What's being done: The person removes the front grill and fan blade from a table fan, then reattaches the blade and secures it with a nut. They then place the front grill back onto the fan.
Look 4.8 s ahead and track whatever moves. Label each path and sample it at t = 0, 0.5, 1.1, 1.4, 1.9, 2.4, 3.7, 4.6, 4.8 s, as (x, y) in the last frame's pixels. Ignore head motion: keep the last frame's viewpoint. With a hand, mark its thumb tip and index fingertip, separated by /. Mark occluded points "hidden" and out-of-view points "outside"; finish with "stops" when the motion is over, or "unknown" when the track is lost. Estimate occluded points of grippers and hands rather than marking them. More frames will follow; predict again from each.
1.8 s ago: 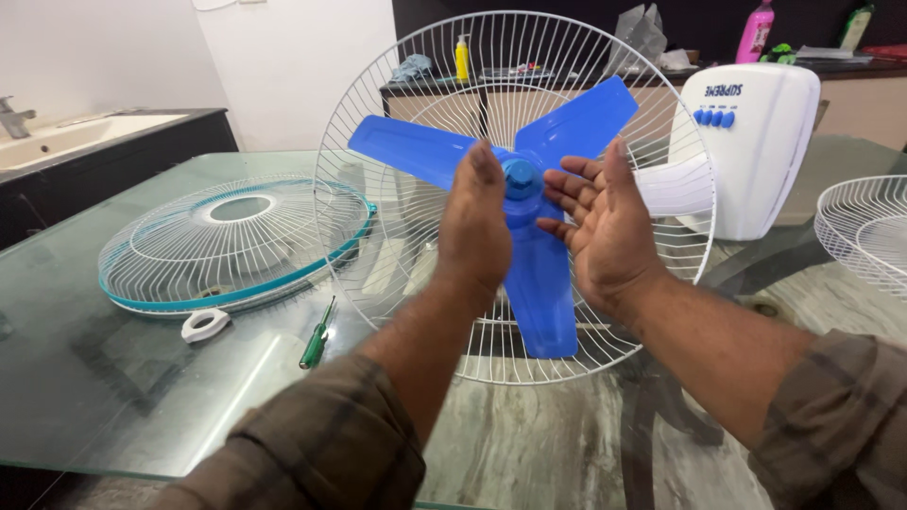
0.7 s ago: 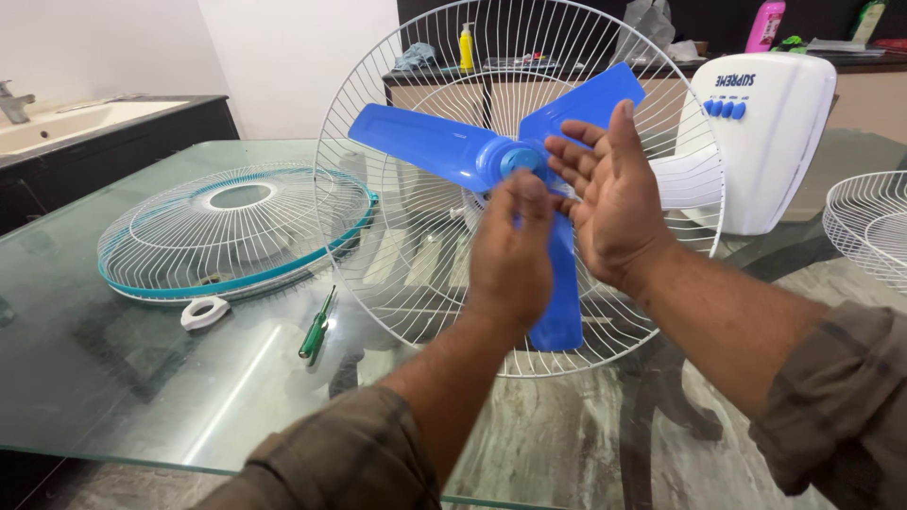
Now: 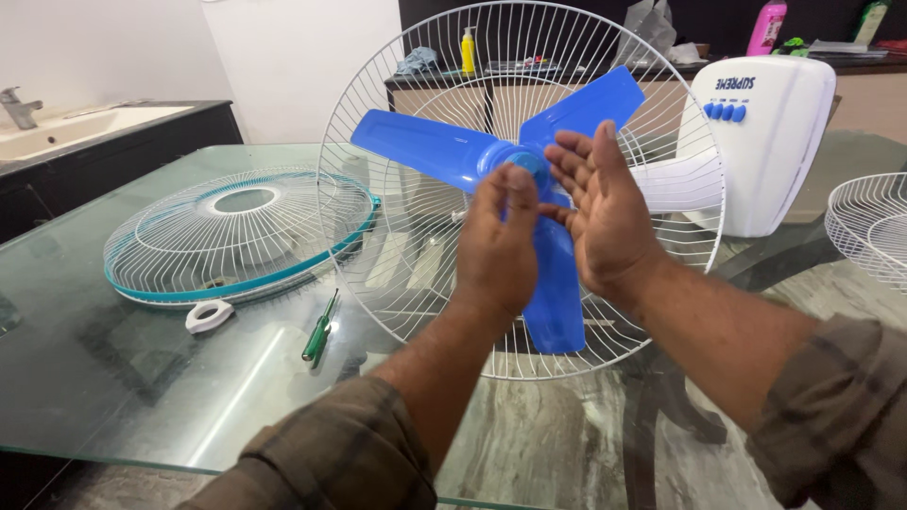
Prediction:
left hand: (523, 168)/(521, 163) (564, 200)/(539, 179) (546, 190)/(528, 174) (512, 151)/(499, 143) (543, 179)/(532, 173) (546, 187)/(527, 174) (537, 183)/(523, 170) (502, 160)/(501, 157) (504, 157)/(510, 152)
right hand: (615, 131)/(559, 139) (609, 123)/(544, 140) (610, 120)/(545, 134) (614, 153)/(557, 165) (624, 139)/(568, 146) (602, 128)/(539, 142) (596, 135)/(536, 147) (619, 134)/(560, 150) (605, 145)/(546, 162)

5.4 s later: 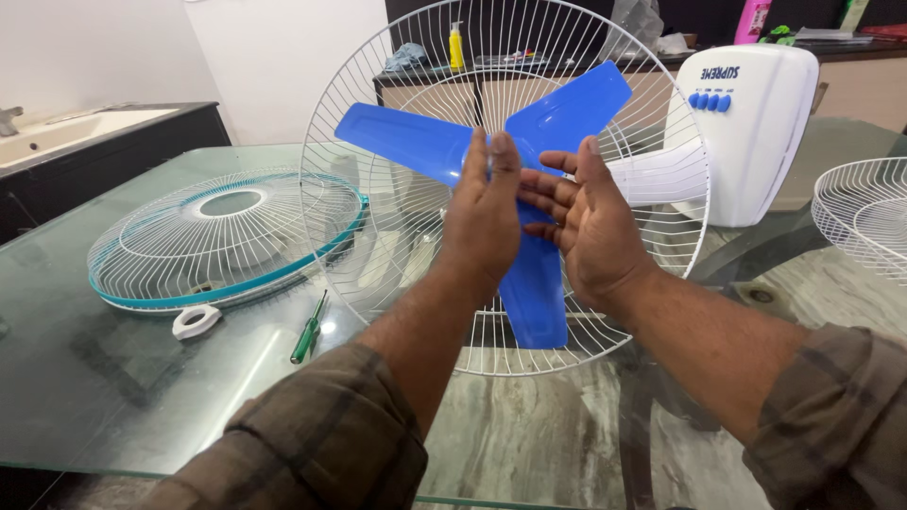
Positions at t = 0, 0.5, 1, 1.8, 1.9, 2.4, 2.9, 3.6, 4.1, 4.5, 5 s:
left hand: (500, 139)/(491, 136) (531, 156)/(483, 140) (534, 177)/(509, 165) (516, 164)/(496, 153) (509, 158)/(486, 144) (582, 225)/(530, 182) (588, 256)/(518, 178) (551, 231)/(498, 181) (552, 242)/(506, 183) (552, 238)/(481, 163) (543, 232)/(476, 159)
right hand: (598, 143)/(540, 161) (618, 119)/(557, 140) (609, 113)/(540, 139) (606, 133)/(569, 150) (565, 175)/(586, 175) (550, 273)/(552, 238) (548, 283)/(547, 244) (532, 278)/(555, 222) (536, 280)/(554, 229) (532, 279)/(547, 226) (540, 248)/(574, 206)

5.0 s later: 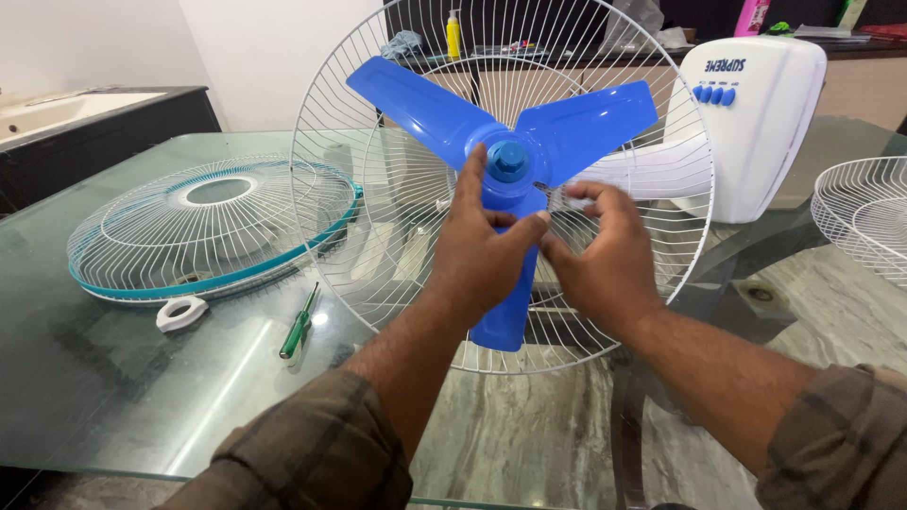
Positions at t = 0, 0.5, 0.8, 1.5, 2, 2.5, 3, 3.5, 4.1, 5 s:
left hand: (544, 222)/(474, 144) (547, 204)/(480, 151) (550, 206)/(491, 153) (539, 209)/(492, 166) (535, 211)/(488, 155) (542, 229)/(499, 166) (534, 221)/(473, 141) (526, 223)/(484, 149) (527, 225)/(485, 143) (533, 224)/(482, 139)
right hand: (539, 238)/(575, 195) (526, 238)/(530, 170) (527, 225)/(534, 161) (521, 233)/(528, 151) (518, 258)/(529, 176) (535, 244)/(532, 165) (515, 272)/(508, 174) (519, 268)/(526, 163) (518, 277)/(515, 169) (515, 272)/(527, 163)

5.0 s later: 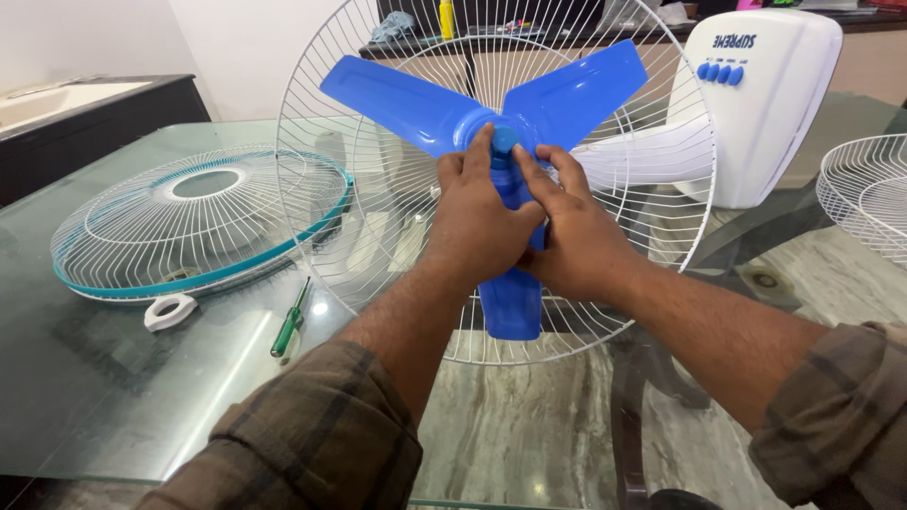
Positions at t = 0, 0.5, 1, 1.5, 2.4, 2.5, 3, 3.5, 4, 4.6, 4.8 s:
white table fan: (567, 164) (567, 164) (567, 164) (567, 164) (562, 130) (556, 125) (570, 121) (551, 160) (550, 190) (553, 154) (552, 150)
blue three-blade fan propeller: (500, 147) (498, 149) (496, 151) (496, 151) (489, 141) (488, 137) (488, 166) (470, 210) (476, 219) (466, 181) (465, 164)
blue blade nut: (502, 139) (500, 142) (497, 146) (497, 146) (489, 134) (486, 132) (487, 165) (470, 212) (476, 220) (464, 177) (464, 157)
left hand: (531, 214)/(477, 125) (528, 234)/(478, 148) (488, 240)/(449, 177) (325, 231)/(244, 221) (264, 171)/(337, 181) (260, 165)/(331, 178) (262, 144)/(284, 193) (282, 150)/(284, 202) (297, 104)/(276, 140) (287, 173)/(294, 222) (308, 177)/(295, 199)
right hand: (512, 264)/(524, 149) (522, 255)/(531, 143) (572, 250)/(560, 186) (661, 201)/(704, 149) (709, 105)/(636, 142) (715, 97)/(640, 142) (724, 33)/(675, 100) outside/(657, 49) (730, 77)/(716, 49) (752, 82)/(735, 47) (752, 81)/(742, 43)

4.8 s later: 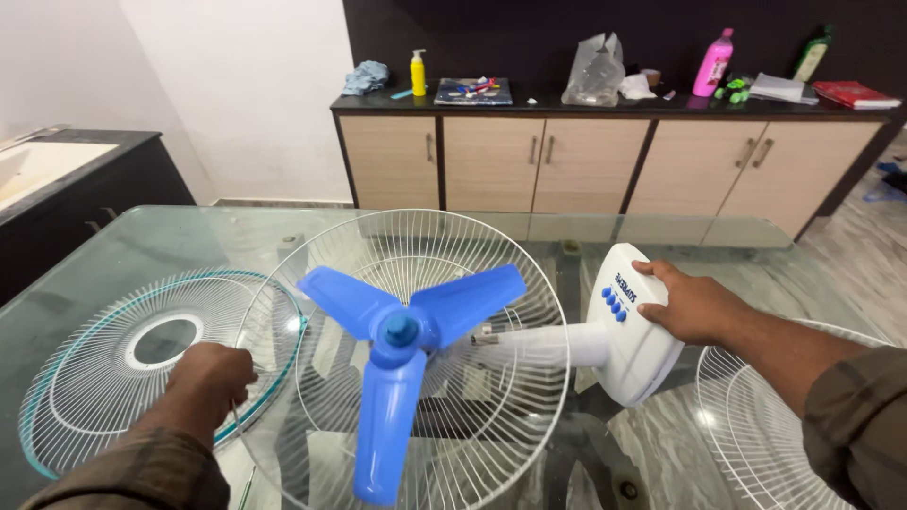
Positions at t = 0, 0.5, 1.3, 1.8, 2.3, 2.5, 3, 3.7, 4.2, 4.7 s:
white table fan: (473, 347) (479, 337) (480, 342) (479, 344) (453, 343) stops
blue three-blade fan propeller: (401, 337) (408, 300) (408, 307) (403, 311) (387, 299) stops
blue blade nut: (400, 331) (407, 290) (406, 296) (401, 303) (382, 301) stops
white wire fan grill: (787, 432) (787, 432) (787, 432) (787, 432) (787, 432) (787, 432) (787, 432) (787, 432) (787, 432) (891, 446)
left hand: (252, 366)/(240, 385) (267, 325)/(271, 316) (278, 390)/(275, 377) (277, 361)/(221, 355) (359, 272)/(300, 235) (392, 211)/(346, 201) (572, 296)/(515, 246) (724, 271)/(671, 224) (858, 364)/(799, 323) (776, 376)/(716, 355)
right hand: (640, 310)/(640, 261) (640, 314)/(650, 264) (641, 328)/(654, 264) (640, 312)/(672, 261) (677, 299)/(703, 258) (722, 278)/(746, 249) (791, 353)/(816, 316) outside outside outside

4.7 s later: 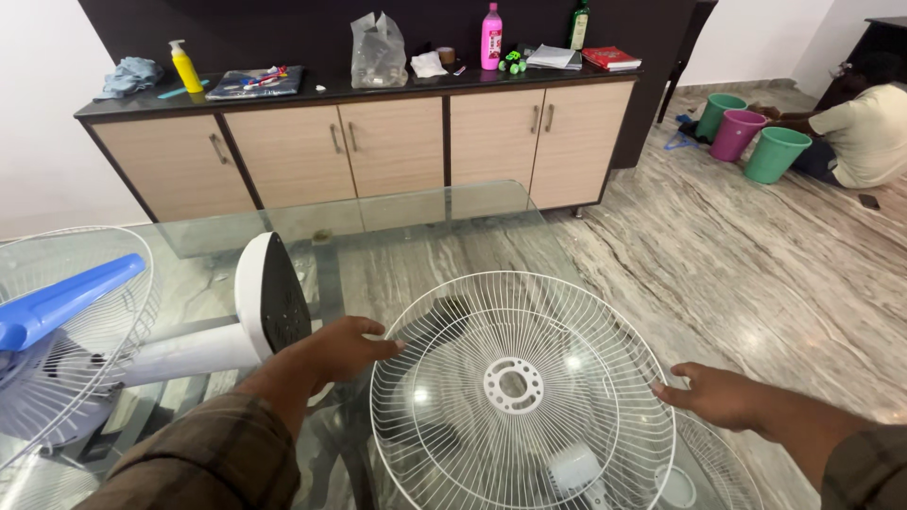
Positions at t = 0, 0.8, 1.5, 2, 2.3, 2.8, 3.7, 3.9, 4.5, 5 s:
white wire fan grill: (513, 385) (524, 379) (567, 285) (599, 268) (543, 277) (418, 292) (242, 333) (217, 332) (95, 355) (81, 360)
left hand: (402, 345)/(379, 333) (422, 332)/(399, 359) (393, 226)/(412, 253) (387, 228)/(398, 219) (310, 245)/(318, 207) (129, 237)/(165, 242) outside outside outside outside
right hand: (651, 387)/(678, 374) (645, 346)/(657, 368) (779, 257)/(711, 290) (820, 297)/(781, 282) (723, 307)/(681, 305) (562, 294)/(517, 323) (355, 290)/(346, 301) (323, 284)/(317, 299) (137, 299)/(167, 313) (136, 313)/(155, 316)

